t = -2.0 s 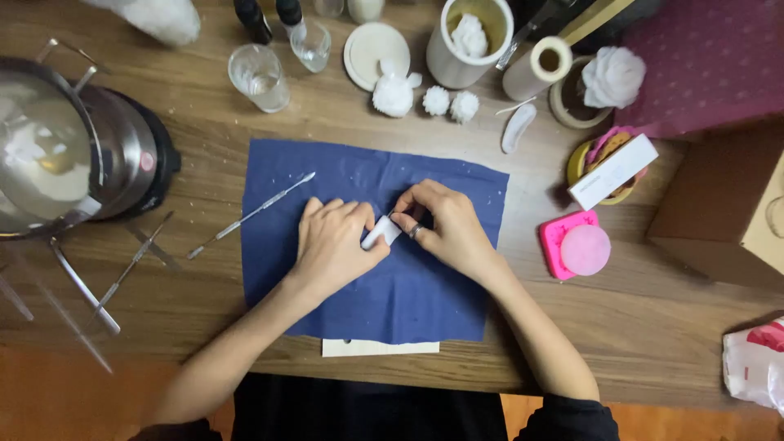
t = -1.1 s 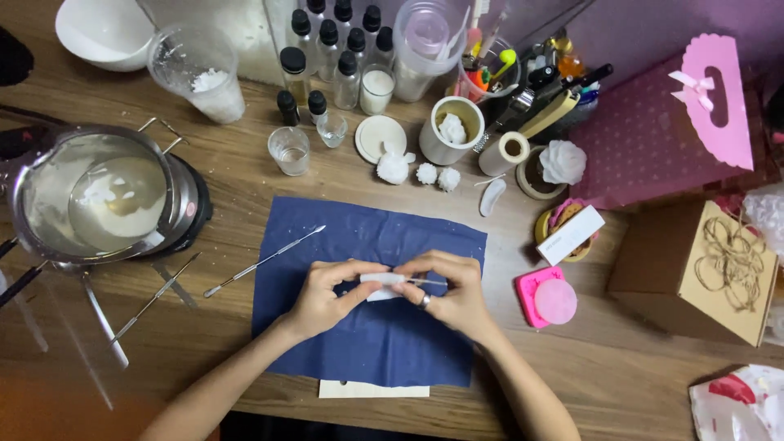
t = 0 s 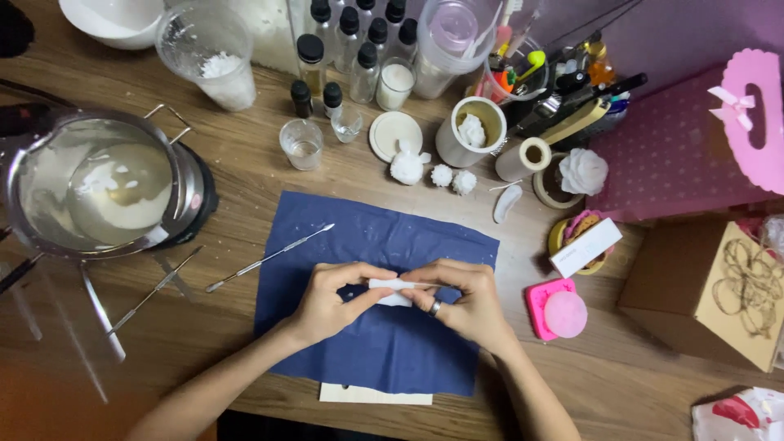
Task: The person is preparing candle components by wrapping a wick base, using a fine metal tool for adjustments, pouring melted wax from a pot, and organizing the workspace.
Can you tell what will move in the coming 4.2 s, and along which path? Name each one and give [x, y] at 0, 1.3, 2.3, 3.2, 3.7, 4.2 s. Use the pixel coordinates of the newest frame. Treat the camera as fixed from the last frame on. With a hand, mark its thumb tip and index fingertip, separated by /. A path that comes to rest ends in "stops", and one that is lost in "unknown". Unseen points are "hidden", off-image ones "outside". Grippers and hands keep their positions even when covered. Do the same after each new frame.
right hand: [403, 293]/[404, 281] [402, 289]/[414, 278] [389, 287]/[392, 276] [386, 299]/[390, 286] [388, 300]/[390, 287] [399, 284]/[401, 272]

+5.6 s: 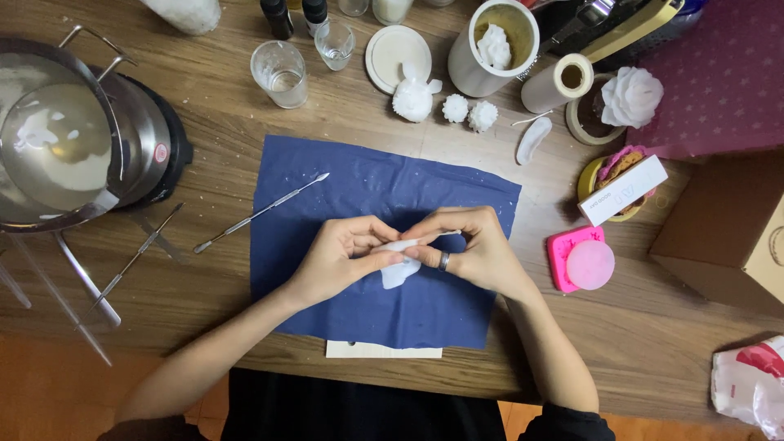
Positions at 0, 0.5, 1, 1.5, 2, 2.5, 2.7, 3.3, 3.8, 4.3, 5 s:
white rolled wax candle with wick: [396, 251] [392, 248] [394, 246] [395, 251] [395, 248] [399, 248] [400, 250] [406, 252] [384, 232] [383, 233] [404, 240]
left hand: [400, 260]/[403, 241] [397, 252]/[400, 236] [399, 252]/[403, 232] [401, 262]/[407, 240] [397, 259]/[404, 237] [398, 260]/[403, 243] [401, 262]/[406, 244] [401, 261]/[407, 245] [382, 239]/[385, 217] [378, 236]/[387, 210] [391, 241]/[402, 225]
right hand: [406, 254]/[404, 240] [407, 250]/[407, 237] [410, 248]/[405, 240] [409, 259]/[407, 246] [410, 255]/[411, 244] [412, 255]/[413, 246] [415, 258]/[413, 251] [418, 257]/[413, 249] [398, 253]/[399, 248] [382, 252]/[382, 230] [401, 254]/[406, 231]

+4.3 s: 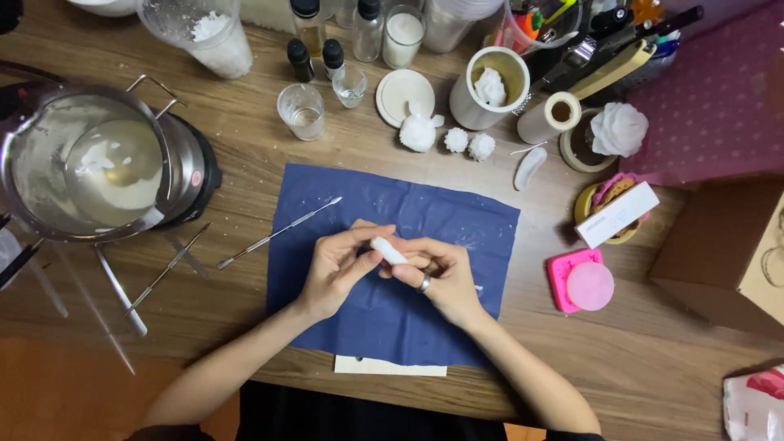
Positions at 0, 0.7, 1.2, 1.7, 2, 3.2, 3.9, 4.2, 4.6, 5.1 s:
white rolled wax candle with wick: [388, 251] [407, 256] [397, 257] [402, 253] [395, 256] [403, 254] [401, 252] [403, 254] [395, 264] [397, 262]
left hand: [384, 253]/[392, 230] [395, 257]/[405, 242] [404, 271]/[404, 238] [387, 251]/[409, 240] [398, 265]/[407, 242] [393, 260]/[400, 242] [379, 250]/[395, 234] [384, 255]/[397, 239] [396, 269]/[402, 252] [383, 266]/[394, 258]
right hand: [388, 269]/[388, 249] [404, 269]/[409, 248] [405, 260]/[407, 256] [418, 254]/[416, 251] [406, 266]/[401, 258] [414, 261]/[413, 251] [420, 265]/[420, 253] [420, 264]/[420, 252] [408, 271]/[407, 261] [415, 268]/[415, 247]

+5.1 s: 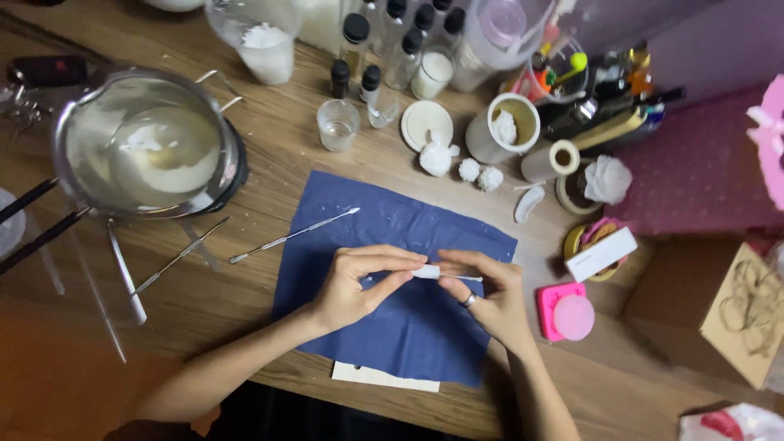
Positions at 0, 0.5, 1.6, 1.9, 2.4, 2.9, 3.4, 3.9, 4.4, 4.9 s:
white rolled wax candle with wick: [424, 271] [388, 263] [134, 167] [152, 163] [139, 135] [156, 148] [162, 151] [168, 154] [148, 130] [142, 133]
left hand: [412, 272]/[425, 266] [403, 272]/[408, 250] [367, 214]/[380, 204] [375, 218]/[389, 214] [377, 223]/[386, 233] [383, 229]/[396, 234] [384, 231]/[395, 234] [382, 232]/[395, 237] [372, 226]/[386, 226] [378, 232]/[386, 245]
right hand: [437, 279]/[439, 259] [416, 268]/[416, 263] [134, 112]/[155, 116] [158, 110]/[172, 107] [204, 130]/[199, 122] [220, 141]/[215, 140] [233, 139]/[225, 141] [232, 139]/[217, 119] [156, 105]/[155, 101] [107, 97]/[128, 86]

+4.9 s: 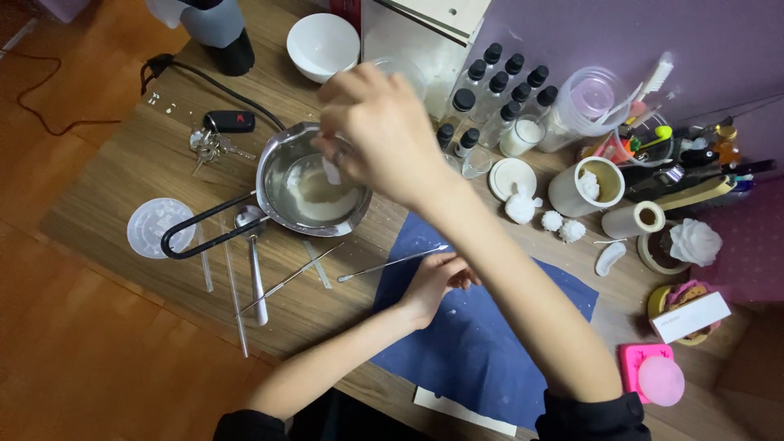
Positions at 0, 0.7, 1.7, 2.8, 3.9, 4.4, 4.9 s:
white rolled wax candle with wick: [331, 170] [314, 178] [345, 161] [486, 256] [494, 285] [500, 291] [507, 294]
left hand: [467, 267]/[475, 280] [470, 271]/[481, 275] [476, 265]/[479, 288] [449, 233]/[479, 239] [503, 291]/[505, 277] [504, 296]/[512, 284] [508, 300]/[516, 280]
right hand: [316, 145]/[331, 138] [351, 198]/[347, 191] [335, 146]/[362, 137] [517, 199]/[521, 224] [531, 273]/[532, 289] [513, 310]/[520, 273] [513, 304]/[518, 291]

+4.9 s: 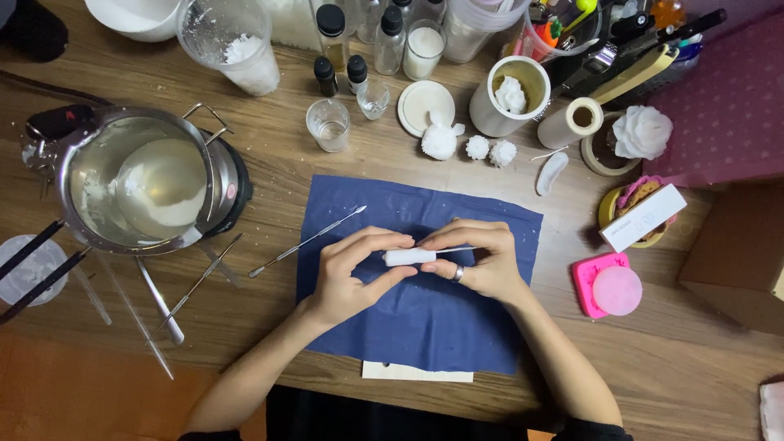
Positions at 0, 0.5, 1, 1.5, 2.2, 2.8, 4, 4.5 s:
white rolled wax candle with wick: [409, 257] [410, 260] [408, 265] [408, 269] [410, 274] [411, 277] [362, 173] [97, 196]
left hand: [412, 264]/[412, 241] [406, 263]/[408, 250] [412, 272]/[409, 256] [414, 276]/[412, 258] [420, 278]/[415, 253] [419, 290]/[414, 255] [407, 268]/[405, 219] [408, 254]/[415, 249]
right hand: [420, 265]/[423, 250] [419, 270]/[423, 252] [414, 273]/[416, 253] [406, 276]/[405, 255] [413, 277]/[413, 263] [425, 275]/[426, 266] [366, 188]/[392, 187] [72, 151]/[126, 140]

